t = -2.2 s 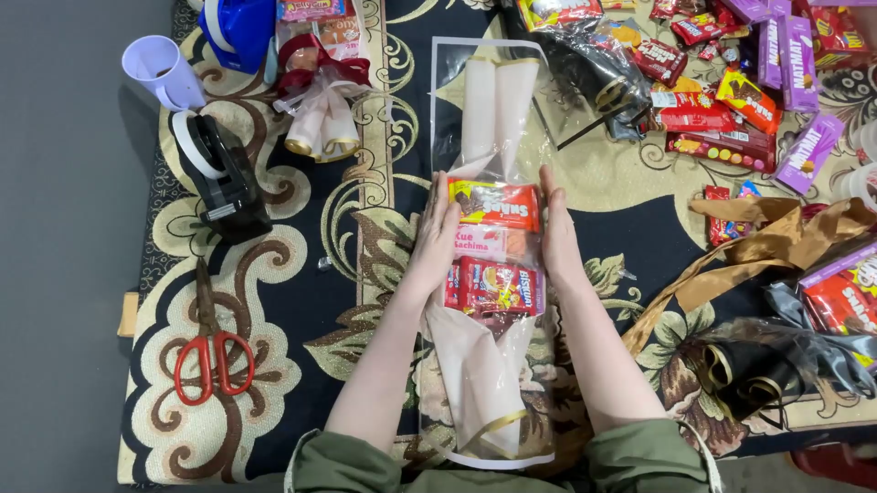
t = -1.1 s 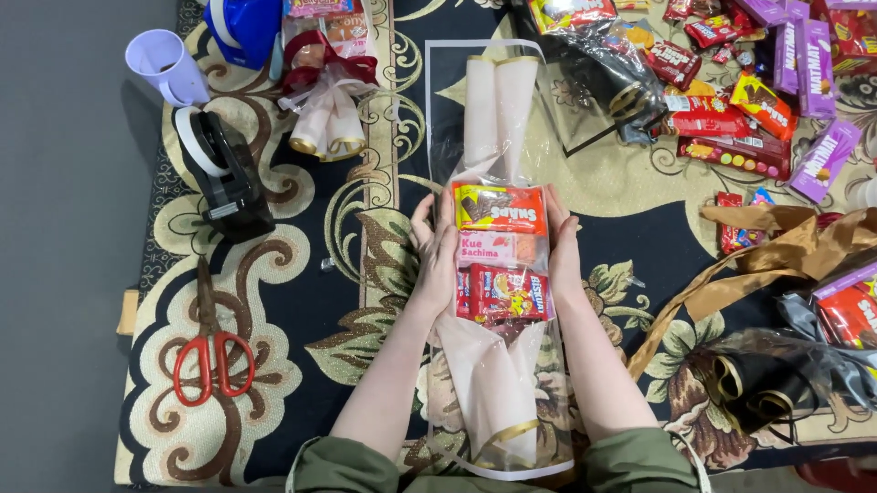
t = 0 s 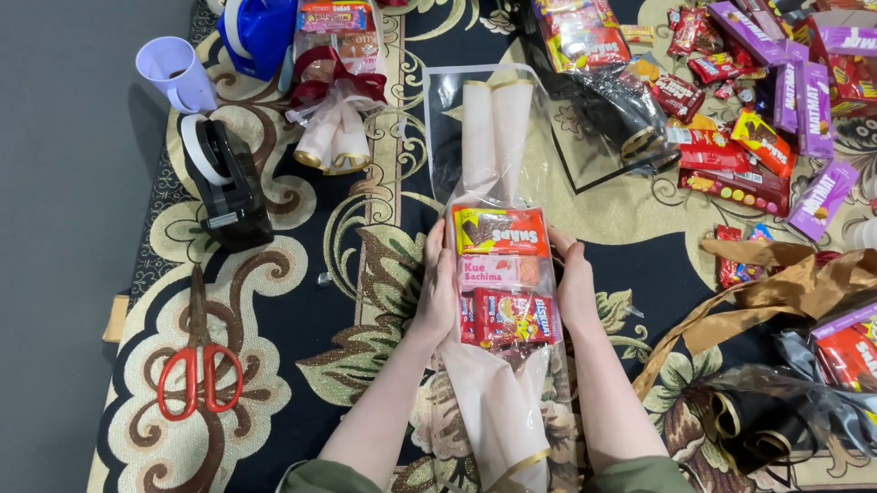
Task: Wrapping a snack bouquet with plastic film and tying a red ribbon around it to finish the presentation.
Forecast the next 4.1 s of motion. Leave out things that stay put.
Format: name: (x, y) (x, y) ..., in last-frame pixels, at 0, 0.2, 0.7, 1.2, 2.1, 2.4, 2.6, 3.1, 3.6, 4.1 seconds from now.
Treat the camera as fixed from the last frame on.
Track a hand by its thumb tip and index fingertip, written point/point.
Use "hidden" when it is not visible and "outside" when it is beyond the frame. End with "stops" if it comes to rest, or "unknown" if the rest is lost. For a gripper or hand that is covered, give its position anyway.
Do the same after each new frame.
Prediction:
left hand: (446, 247)/(446, 217) (447, 246)/(450, 218) (438, 249)/(443, 220) (435, 250)/(442, 222) (435, 249)/(447, 229) (433, 251)/(445, 230) (435, 255)/(448, 234) stops

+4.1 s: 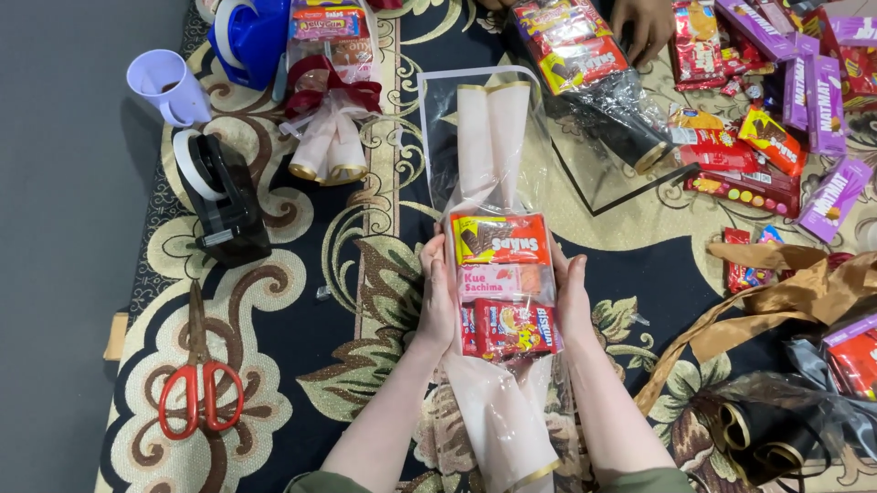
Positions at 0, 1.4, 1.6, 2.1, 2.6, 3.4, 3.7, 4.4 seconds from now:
snack bouquet in white paper and clear film: (503, 285) (501, 289) (498, 291) (501, 283) (500, 281) (518, 270) (503, 308) (511, 350)
left hand: (438, 257)/(449, 236) (425, 268)/(445, 255) (435, 271)/(442, 265) (451, 281)/(447, 268) (451, 270)/(440, 266) (421, 237)/(460, 234) (435, 209)/(476, 246) (459, 327)/(469, 315)
right hand: (584, 254)/(538, 228) (582, 259)/(539, 249) (581, 261)/(542, 252) (557, 268)/(529, 263) (560, 270)/(543, 263) (584, 277)/(586, 247) (617, 384)/(606, 339) (518, 426)/(506, 391)

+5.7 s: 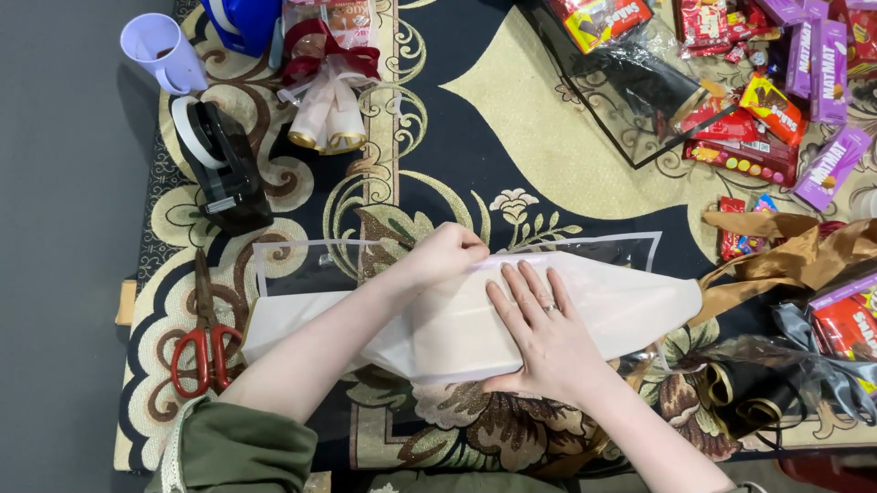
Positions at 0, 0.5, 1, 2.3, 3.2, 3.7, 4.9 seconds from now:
left hand: (481, 254)/(479, 263) (484, 262)/(491, 261) (512, 344)/(514, 255) (489, 385)/(508, 282) (484, 380)/(504, 273) (443, 266)/(443, 259) (215, 188)/(210, 184)
right hand: (474, 392)/(492, 281) (474, 405)/(494, 286) (475, 393)/(494, 289) (496, 257)/(486, 256) (506, 270)/(494, 265) (498, 265)/(492, 258) (503, 250)/(495, 248)

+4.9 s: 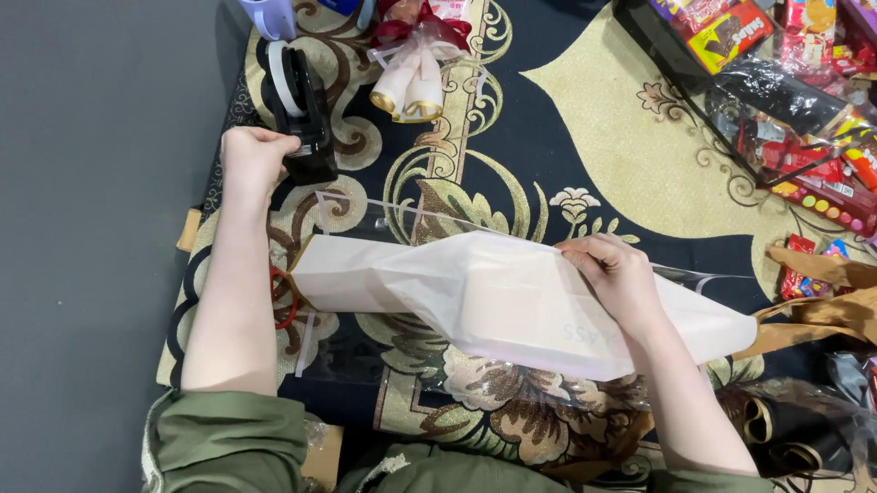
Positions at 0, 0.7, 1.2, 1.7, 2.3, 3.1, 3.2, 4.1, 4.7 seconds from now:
left hand: (292, 146)/(287, 142) (301, 175)/(299, 175) (291, 194)/(289, 192) (541, 252)/(558, 210) (534, 254)/(563, 220) (534, 253)/(560, 214) (534, 254)/(561, 213) (535, 254)/(562, 214) (539, 256)/(567, 217)
right hand: (569, 255)/(561, 251) (567, 258)/(559, 254) (569, 260)/(559, 259) (572, 262)/(566, 260) (566, 238)/(571, 224) (572, 251)/(573, 244) (569, 258)/(570, 251) (557, 267)/(559, 251) (556, 254)/(560, 251)

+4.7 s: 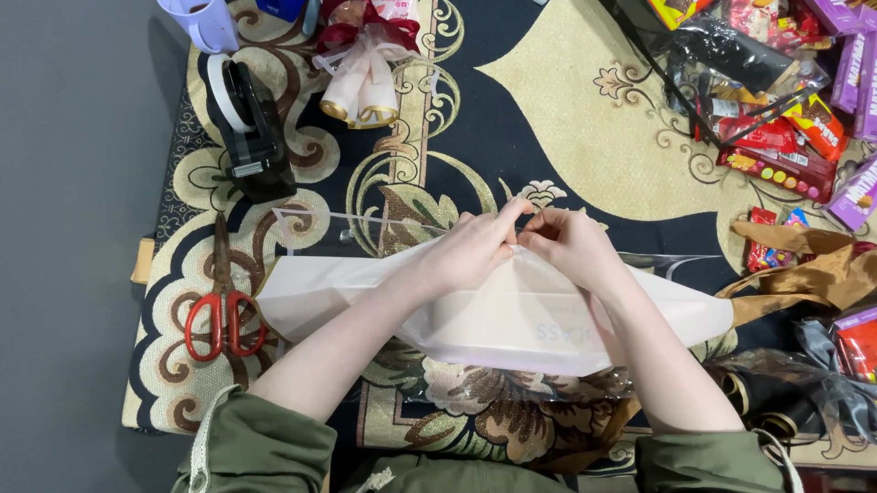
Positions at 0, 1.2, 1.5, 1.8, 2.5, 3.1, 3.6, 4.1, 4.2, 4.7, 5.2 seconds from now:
snack bouquet in white paper and clear film: (503, 307) (502, 302) (498, 298) (497, 299) (494, 284) (497, 289) (494, 287) (496, 284) stops
left hand: (505, 248)/(529, 207) (515, 275)/(522, 262) (495, 374)/(491, 382) (471, 396)/(469, 384) (492, 349)/(500, 339) (489, 346)/(495, 346) (463, 337)/(471, 339) (464, 329)/(459, 336) (462, 328)/(460, 335) (469, 326)/(471, 331) (464, 324)/(461, 327)
right hand: (523, 245)/(527, 240) (522, 252)/(522, 241) (520, 362)/(525, 350) (530, 399)/(521, 374) (524, 356)/(522, 352) (517, 349)/(517, 339) (519, 347)/(518, 343) (522, 343)/(522, 340) stops

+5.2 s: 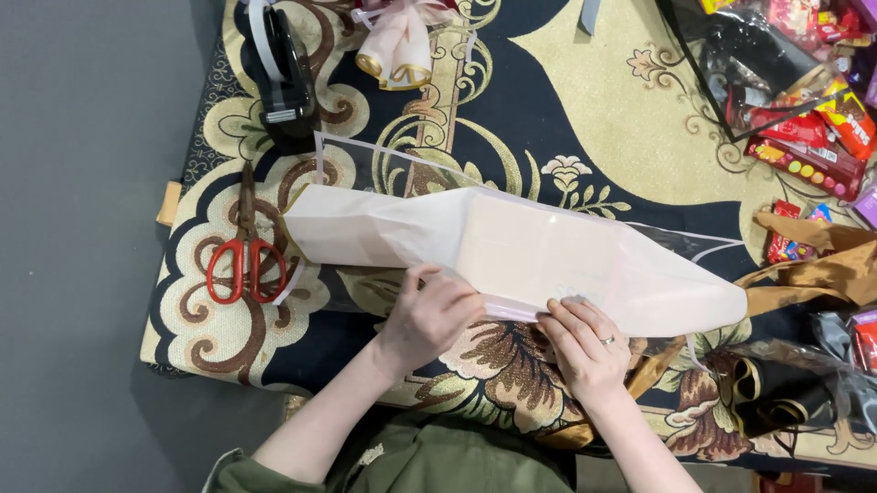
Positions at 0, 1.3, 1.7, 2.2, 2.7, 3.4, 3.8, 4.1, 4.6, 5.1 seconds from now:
left hand: (486, 300)/(482, 302) (283, 123)/(288, 129) (252, 144)/(249, 140) (542, 324)/(543, 317) (531, 315)/(532, 287) (532, 314)/(535, 276) (531, 315)/(534, 273) (531, 315)/(536, 275) (530, 314)/(537, 276) (533, 317)/(543, 288)
right hand: (539, 318)/(542, 320) (543, 312)/(547, 307) (540, 312)/(546, 316) (542, 315)/(549, 317) (537, 327)/(546, 316) (574, 321)/(579, 324) (540, 329)/(549, 330) (540, 323)/(547, 323) (541, 318)/(554, 317) (550, 328)/(557, 323)

